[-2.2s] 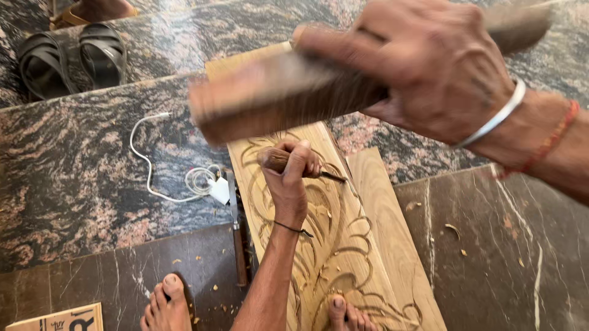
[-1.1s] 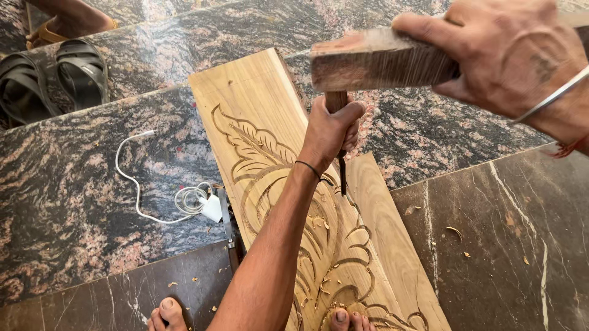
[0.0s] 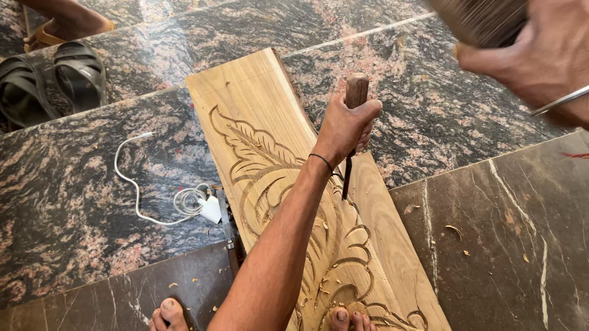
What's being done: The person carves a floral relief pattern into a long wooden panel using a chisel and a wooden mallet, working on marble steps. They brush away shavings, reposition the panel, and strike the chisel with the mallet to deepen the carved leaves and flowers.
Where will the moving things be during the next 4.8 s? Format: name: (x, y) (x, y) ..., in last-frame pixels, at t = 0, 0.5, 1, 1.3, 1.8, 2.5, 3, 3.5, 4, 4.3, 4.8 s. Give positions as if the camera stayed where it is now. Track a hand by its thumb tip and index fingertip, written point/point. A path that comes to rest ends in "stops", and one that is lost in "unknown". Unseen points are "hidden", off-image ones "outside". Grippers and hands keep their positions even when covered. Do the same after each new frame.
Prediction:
wooden-handled chisel: (352, 129) (349, 134) (336, 141) (327, 145) (314, 157) (313, 159) (319, 157) (355, 154) (374, 145) (387, 148) (403, 160)
wooden block mallet: (488, 20) (438, 56) (430, 63) (417, 60) (413, 31) (397, 67) (385, 41) (437, 84) (555, 56) (568, 72) (507, 126)
left hand: (380, 103)/(368, 118) (375, 109)/(363, 122) (358, 111)/(350, 129) (345, 115)/(341, 127) (324, 127)/(320, 140) (322, 128)/(320, 143) (330, 127)/(326, 141) (381, 127)/(367, 142) (407, 126)/(394, 136) (422, 132)/(404, 144) (442, 149)/(419, 158)
right hand: (455, 67)/(469, 14) (456, 76)/(449, 18) (449, 77)/(439, 25) (430, 83)/(432, 30) (413, 86)/(406, 22) (402, 88)/(390, 29) (391, 84)/(379, 23) (455, 96)/(445, 37) (494, 101)/(511, 71) (499, 114)/(513, 72) (519, 158)/(516, 102)

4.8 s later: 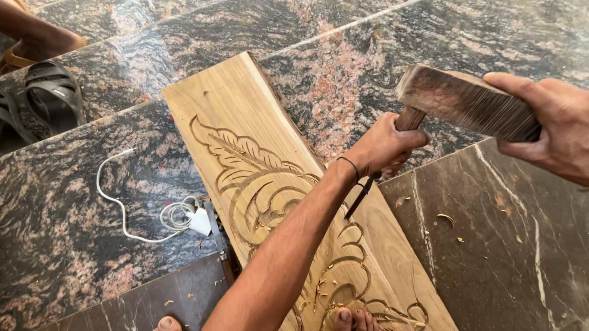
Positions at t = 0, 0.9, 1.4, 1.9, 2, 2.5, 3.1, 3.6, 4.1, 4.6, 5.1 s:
wooden-handled chisel: (388, 153) (409, 152) (411, 153) (416, 156) (417, 156) (377, 136) (380, 153) (376, 151) (387, 155) (389, 142) (371, 142)
wooden block mallet: (488, 110) (503, 123) (577, 93) (519, 131) (576, 91) (515, 131) (449, 216) (449, 215) (475, 118) (565, 91) (498, 82)
left hand: (425, 139)/(403, 150) (435, 150)/(418, 150) (438, 156)/(415, 159) (439, 167)/(420, 166) (439, 166)/(418, 166) (412, 122)/(393, 136) (413, 143)/(392, 149) (411, 145)/(386, 152) (417, 158)/(392, 159) (418, 138)/(399, 143) (402, 130)/(384, 138)
right hand: (502, 141)/(494, 85) (508, 148)/(504, 89) (516, 145)/(527, 82) (521, 161)/(525, 100) (524, 155)/(538, 92) (501, 171)/(516, 131) (462, 246)/(451, 195) (462, 243)/(454, 197) (494, 133)/(514, 101) (494, 126)/(513, 86) (487, 120)/(502, 57)

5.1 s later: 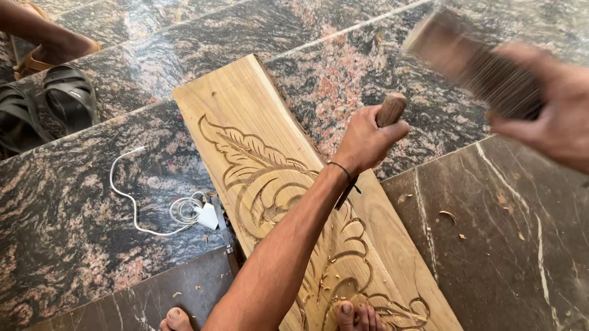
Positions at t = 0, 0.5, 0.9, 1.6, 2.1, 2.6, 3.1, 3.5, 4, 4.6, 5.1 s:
wooden-handled chisel: (374, 141) (368, 142) (353, 150) (379, 150) (399, 161) (405, 150) (397, 147) (392, 146) (379, 151) (356, 157) (347, 131)
wooden block mallet: (497, 81) (460, 102) (489, 77) (496, 102) (478, 129) (572, 104) (521, 104) (555, 94) (501, 100) (491, 100) (475, 128)
left hand: (404, 129)/(386, 137) (397, 124)/(382, 134) (380, 125)/(367, 139) (413, 141)/(395, 148) (429, 163)/(409, 164) (433, 156)/(411, 159) (428, 147)/(409, 153) (425, 143)/(406, 147) (413, 139)/(398, 145) (386, 128)/(371, 139) (375, 101)/(362, 118)
right hand: (486, 118)/(500, 57) (480, 120)/(486, 66) (472, 115)/(496, 61) (471, 137)/(509, 81) (491, 147)/(518, 93) (512, 142)/(527, 118) (512, 143)/(531, 103) (502, 134)/(545, 83) (496, 136)/(515, 76) (469, 130)/(495, 76) (455, 150)/(484, 104)

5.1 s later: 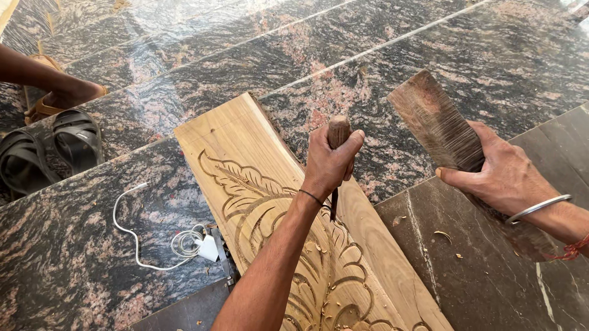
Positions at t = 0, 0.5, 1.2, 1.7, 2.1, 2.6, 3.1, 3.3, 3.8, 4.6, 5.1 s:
wooden-handled chisel: (337, 161) (336, 162) (346, 175) (350, 168) (352, 164) (351, 163) (340, 170) (329, 172) (329, 170) (390, 182) (390, 193)
wooden block mallet: (456, 152) (454, 153) (507, 94) (442, 124) (488, 79) (441, 113) (420, 130) (450, 99) (453, 222) (458, 226) (450, 228)
left hand: (360, 132)/(350, 148) (362, 136)/(350, 152) (376, 158)/(357, 173) (377, 150)/(361, 160) (380, 141)/(361, 150) (377, 140)/(360, 151) (362, 140)/(350, 149) (348, 135)/(339, 150) (346, 133)/(342, 151) (424, 161)/(409, 170) (426, 174)/(406, 182)
right hand: (439, 174)/(462, 129) (439, 180)/(465, 134) (460, 136)/(504, 80) (453, 148)/(446, 95) (461, 113)/(488, 64) (449, 139)/(444, 87) (444, 151)/(432, 101) (436, 132)/(454, 79) (442, 241)/(449, 201) (457, 256)/(480, 222) (452, 259)/(474, 224)

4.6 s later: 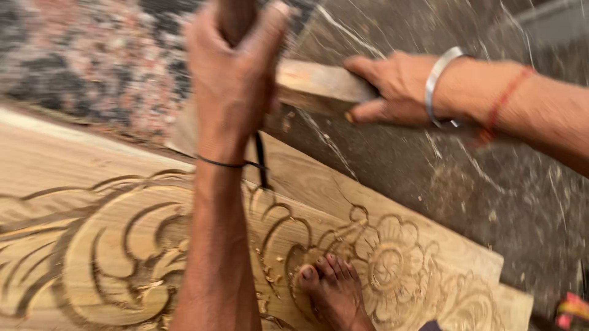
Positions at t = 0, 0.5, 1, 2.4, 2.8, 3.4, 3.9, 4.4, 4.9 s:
wooden-handled chisel: (247, 74) (257, 93) (260, 89) (316, 127) (317, 124) (333, 136) (350, 150) (349, 133) (350, 111)
wooden block mallet: (336, 87) (327, 94) (387, 74) (351, 182) (355, 179) (354, 187) (375, 130) (421, 176) (424, 35)
left hand: (280, 10)/(262, 38) (295, 34)/(269, 61) (303, 48)/(287, 61) (363, 112)/(334, 126) (367, 110)/(339, 124) (378, 130)/(349, 138) (383, 160)/(372, 150) (382, 146)/(375, 130) (372, 127)/(353, 122)
right hand: (350, 123)/(352, 71) (344, 127)/(345, 76) (410, 122)/(416, 46) (337, 187)/(354, 166) (342, 194)/(356, 174) (340, 195)/(354, 175) (363, 174)/(381, 126) (383, 142)/(399, 99) (386, 137)/(399, 102)

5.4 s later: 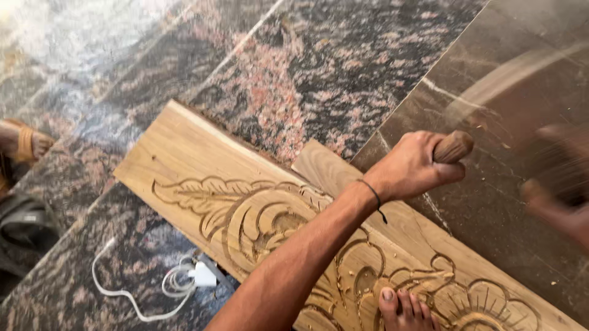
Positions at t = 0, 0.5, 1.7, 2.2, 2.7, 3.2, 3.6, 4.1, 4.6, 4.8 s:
wooden-handled chisel: (437, 158) (416, 152) (367, 143) (412, 163) (453, 191) (395, 193) (391, 194) (371, 178) stops
wooden block mallet: (548, 147) (584, 182) (477, 212) (520, 269) outside outside outside outside outside outside
left hand: (457, 173)/(437, 168) (442, 155)/(423, 152) (401, 112)/(382, 131) (450, 154)/(446, 145) (488, 200)/(476, 187) (447, 196)/(422, 194) (434, 202)/(406, 204) (416, 175)/(392, 182) (423, 181)/(397, 190) (419, 181)/(394, 192)
right hand: (518, 179)/(542, 153) (522, 165)/(540, 147) (452, 219)/(478, 201) (490, 298)/(519, 284) outside outside outside outside outside outside

